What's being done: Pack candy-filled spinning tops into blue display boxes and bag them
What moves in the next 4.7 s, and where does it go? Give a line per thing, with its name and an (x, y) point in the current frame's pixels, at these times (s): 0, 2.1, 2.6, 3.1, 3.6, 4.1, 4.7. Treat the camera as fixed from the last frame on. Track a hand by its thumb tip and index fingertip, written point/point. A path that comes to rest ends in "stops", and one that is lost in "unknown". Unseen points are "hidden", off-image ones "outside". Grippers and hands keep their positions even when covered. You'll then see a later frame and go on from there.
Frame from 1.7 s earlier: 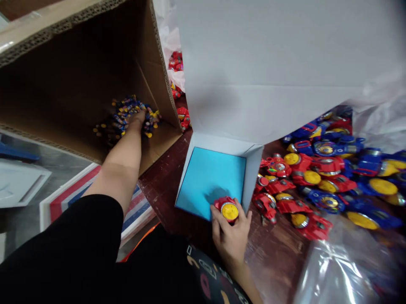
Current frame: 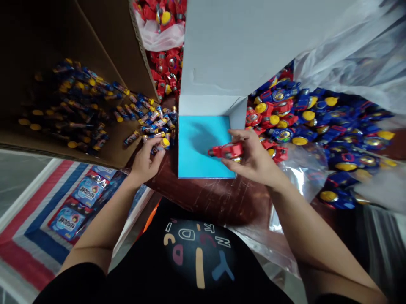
red spinning top launcher: (228, 151) (192, 111) stops
red spinning top launcher: hidden hidden (267, 142) (254, 151) (225, 172) (219, 166) (206, 135)
candy tube with yellow cap: hidden hidden (145, 143) (170, 162) (191, 172) (195, 170) (193, 135)
left hand: (164, 150)/(164, 140) (187, 169)/(193, 160) (150, 150)/(147, 140) (166, 166)/(171, 155) (193, 176)/(196, 172) (191, 177)/(197, 164) (193, 176)/(197, 167)
right hand: (220, 160)/(225, 137) (248, 89)/(254, 64) (259, 150)/(259, 127) unknown

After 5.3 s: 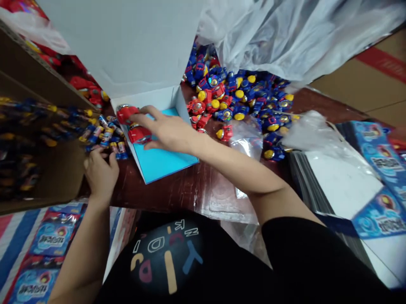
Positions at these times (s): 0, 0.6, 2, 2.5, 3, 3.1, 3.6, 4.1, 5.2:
red spinning top launcher: hidden (223, 132) (162, 154) (151, 158) (147, 154) stops
red spinning top launcher: hidden hidden (223, 135) (223, 135) (223, 135) (223, 138) (224, 156) (188, 181) (192, 162)
candy tube with yellow cap: hidden (113, 164) (147, 157) hidden hidden hidden hidden hidden hidden
candy tube with yellow cap: hidden hidden hidden hidden hidden hidden (127, 174) (161, 190) (161, 173)
left hand: (113, 154)/(106, 148) (114, 171)/(112, 164) (163, 184)/(125, 155) (165, 180)/(136, 156) (109, 155)/(98, 143) (112, 152)/(105, 143) (124, 179)/(128, 171) (163, 196)/(163, 184) (149, 178)/(141, 162)
right hand: (153, 136)/(137, 113) (217, 137)/(219, 116) (160, 163)/(155, 148) (155, 163)/(140, 154) (158, 155)/(147, 131) (187, 133)/(193, 114) (208, 164)/(206, 148) (176, 194)/(172, 183) (186, 176)/(178, 154)

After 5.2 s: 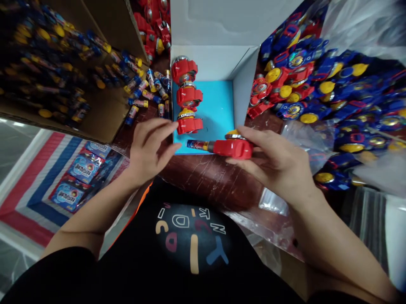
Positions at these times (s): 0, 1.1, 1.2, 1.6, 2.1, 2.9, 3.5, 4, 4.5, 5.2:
red spinning top launcher: (232, 147) (196, 143) (199, 139) (195, 147) stops
red spinning top launcher: hidden hidden hidden hidden hidden (263, 151) (294, 131) (244, 142) stops
red spinning top launcher: hidden hidden hidden hidden hidden hidden hidden hidden (263, 99) (261, 142)
candy tube with yellow cap: hidden hidden hidden hidden hidden (198, 147) (233, 135) hidden hidden hidden
candy tube with yellow cap: hidden hidden hidden hidden hidden hidden hidden hidden (137, 110) (225, 141)
left hand: (184, 146)/(185, 124) (162, 130)/(165, 126) (162, 134)/(165, 130) (178, 151)/(181, 146) (162, 117)/(156, 103) (205, 153)/(212, 138) (210, 155)/(227, 127) (199, 158)/(213, 142) (142, 114)/(139, 113) (218, 145)/(235, 134)
right hand: (227, 158)/(228, 129) (195, 152)/(199, 129) (193, 152)/(200, 131) (192, 158)/(191, 141) unknown

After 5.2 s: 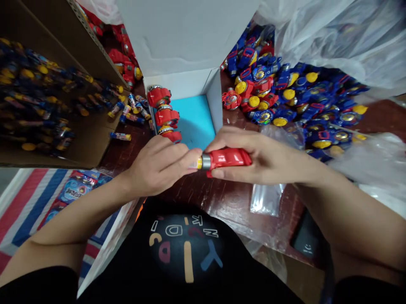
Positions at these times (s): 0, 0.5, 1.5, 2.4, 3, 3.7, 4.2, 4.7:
red spinning top launcher: (228, 159) (242, 115) (216, 128) stops
blue spinning top launcher: hidden hidden hidden (284, 103) (203, 154) (190, 108) (185, 90) (185, 90)
candy tube with yellow cap: (194, 163) (179, 127) hidden (202, 139) hidden hidden hidden hidden
candy tube with yellow cap: (121, 136) (121, 136) (121, 136) (130, 148) (166, 164) hidden hidden hidden
left hand: (191, 165)/(203, 155) (130, 138)/(126, 106) (179, 140)/(194, 124) (130, 150)/(132, 144) (166, 167)/(169, 158) (149, 127)/(145, 119) unknown
right hand: (211, 176)/(204, 162) (242, 145)/(242, 84) (213, 139)/(206, 121) (263, 124)/(288, 78) (186, 173)/(193, 145) (171, 95)/(172, 91) (293, 95)/(307, 92) (246, 153)/(250, 128)

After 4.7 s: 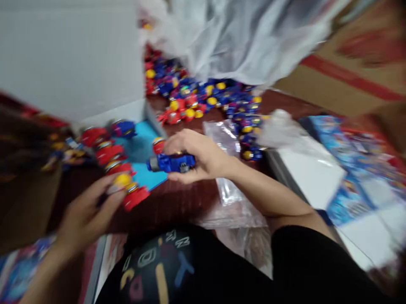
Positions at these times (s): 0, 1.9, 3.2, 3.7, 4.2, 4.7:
blue spinning top launcher: (174, 163) hidden (129, 147) stops
blue spinning top launcher: hidden hidden hidden (152, 170) (139, 171) (168, 140)
candy tube with yellow cap: hidden hidden (64, 179) (107, 192) (93, 195) (134, 161)

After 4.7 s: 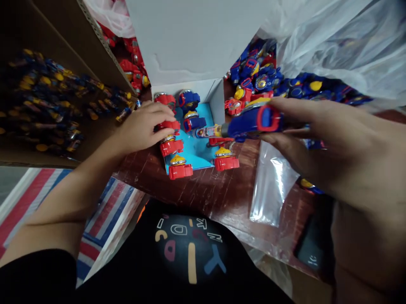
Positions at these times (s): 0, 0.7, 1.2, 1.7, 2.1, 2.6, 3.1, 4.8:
blue spinning top launcher: (255, 121) (196, 144) (200, 139) (198, 135) (196, 138) stops
left hand: (175, 125)/(176, 120) (190, 120)/(195, 115) (192, 118)/(207, 103) (188, 119)/(193, 113) (154, 114)/(161, 90) (140, 118)/(136, 117) (160, 173)/(170, 152) (148, 118)/(149, 114)
right hand: (267, 136)/(271, 99) (204, 154)/(196, 150) (203, 144)/(188, 146) (215, 140)/(199, 131) (235, 136)/(227, 116) unknown

